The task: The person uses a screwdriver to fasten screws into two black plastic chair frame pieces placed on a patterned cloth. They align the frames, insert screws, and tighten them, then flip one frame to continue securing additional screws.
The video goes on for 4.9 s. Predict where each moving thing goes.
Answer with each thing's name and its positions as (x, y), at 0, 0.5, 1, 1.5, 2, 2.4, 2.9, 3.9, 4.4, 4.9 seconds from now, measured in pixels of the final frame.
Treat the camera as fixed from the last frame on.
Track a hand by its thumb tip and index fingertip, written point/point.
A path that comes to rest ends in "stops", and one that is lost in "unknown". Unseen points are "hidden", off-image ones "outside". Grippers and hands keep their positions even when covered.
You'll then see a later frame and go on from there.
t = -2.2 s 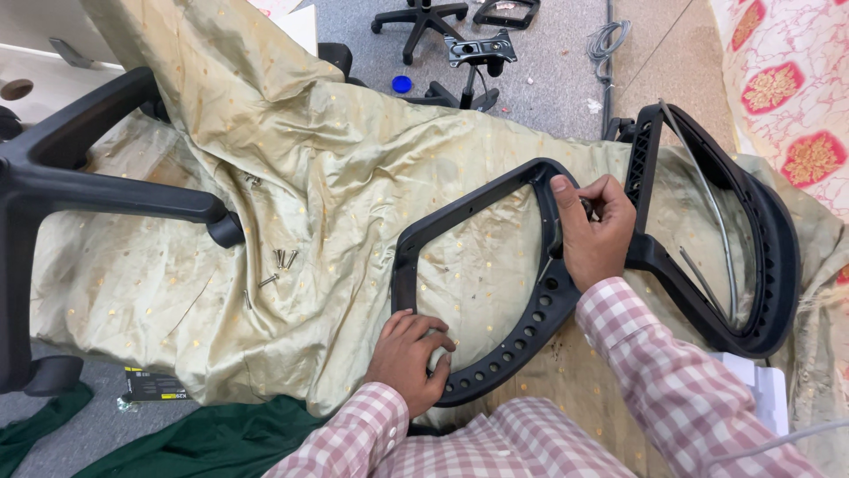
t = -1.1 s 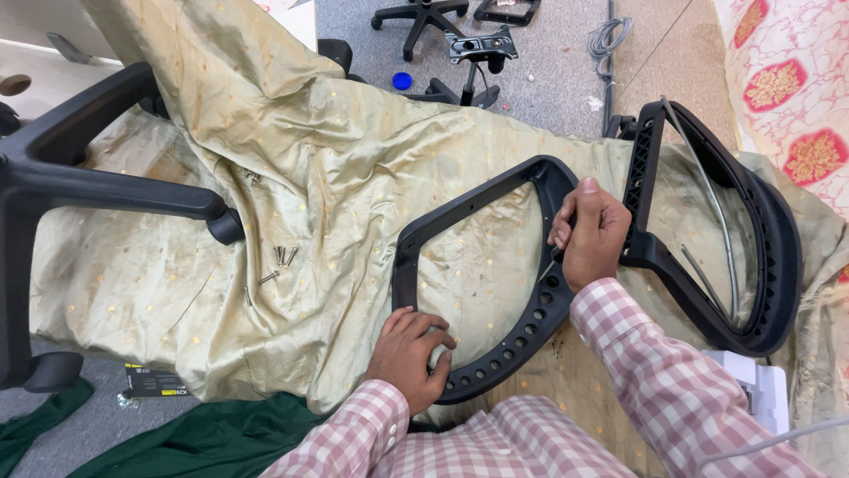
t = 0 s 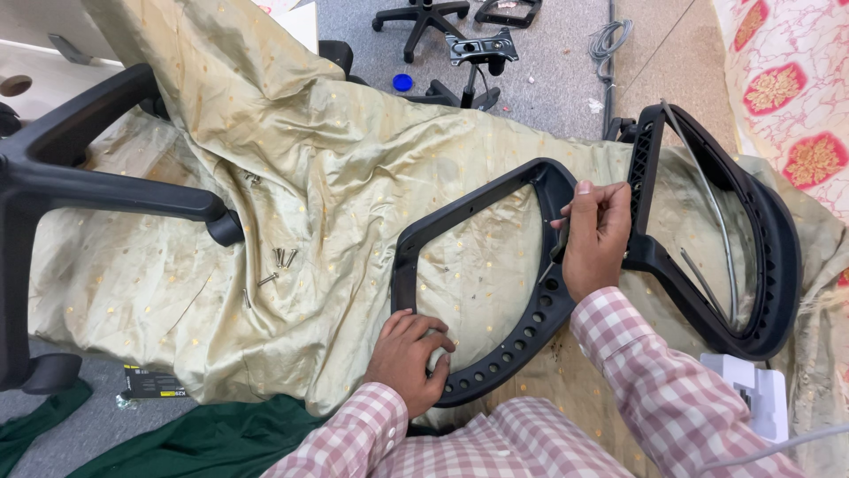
right hand: (586, 180)/(581, 208) (603, 190)/(595, 207) (601, 190)/(581, 213) (579, 187)/(593, 197) (579, 191)/(585, 191) (570, 199)/(577, 187) (544, 199)/(549, 186) (575, 213)/(581, 192) (578, 211)/(582, 194) (561, 216)/(573, 198)

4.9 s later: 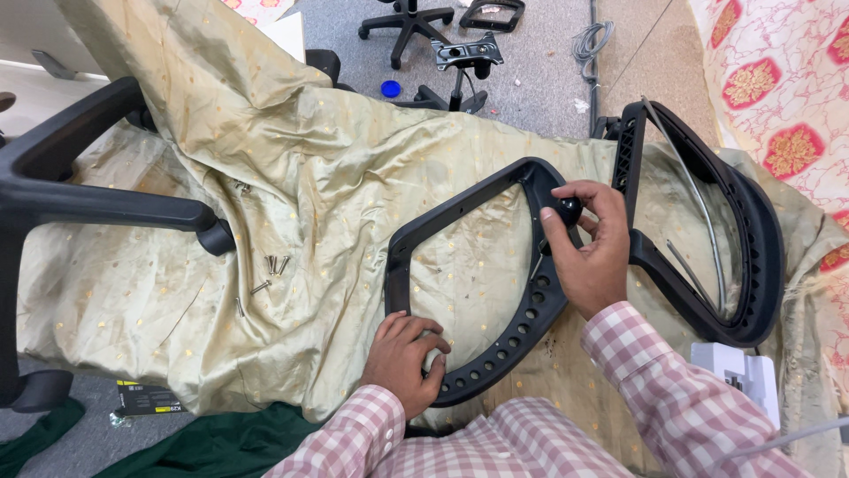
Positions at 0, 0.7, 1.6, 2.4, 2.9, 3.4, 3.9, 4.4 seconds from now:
black-handled screwdriver: (548, 240) (550, 242) (545, 244) (551, 247) (550, 245) (552, 247) (557, 244) (570, 247)
left hand: (437, 363)/(442, 354) (438, 363)/(443, 354) (434, 363)/(440, 353) (435, 364)/(440, 354) (437, 362)/(442, 353) (439, 364)/(444, 355) (438, 361)/(443, 355) (493, 324)/(488, 306)
right hand: (548, 217)/(559, 199) (556, 216)/(557, 190) (550, 216)/(551, 204) (549, 223)/(574, 207) (543, 225)/(564, 204) (551, 223)/(560, 203) (558, 233)/(585, 196) (575, 236)/(605, 198)

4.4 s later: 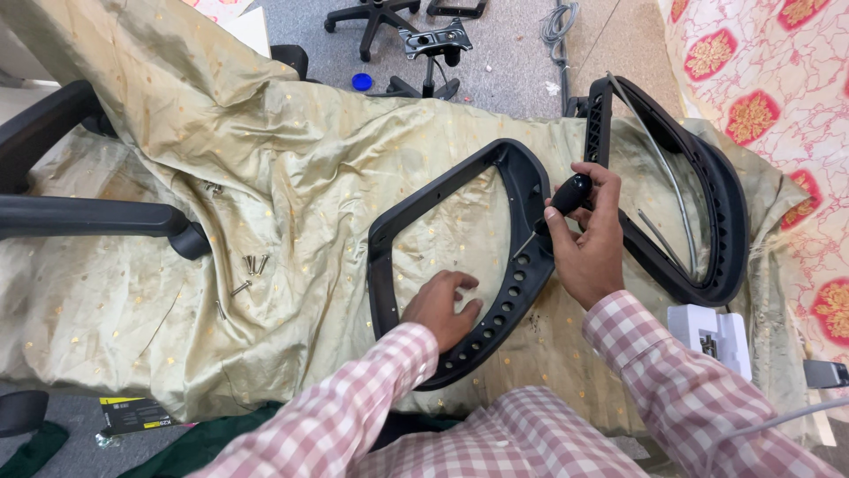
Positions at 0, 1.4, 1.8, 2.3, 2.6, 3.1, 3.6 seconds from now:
black-handled screwdriver: (545, 222) (560, 221) (551, 221) (558, 213) (595, 238) (583, 334) (579, 340)
left hand: (476, 305)/(470, 288) (535, 301)/(500, 279) (532, 300)/(499, 275) (517, 284)/(498, 276) (512, 264)/(498, 267) (512, 263)/(500, 265) (510, 267)/(484, 270)
right hand: (550, 211)/(575, 171) (566, 212)/(594, 171) (556, 202)/(576, 176) (573, 189)/(589, 171) (630, 187)/(634, 178) (535, 267)/(554, 270) (531, 279)/(543, 283)

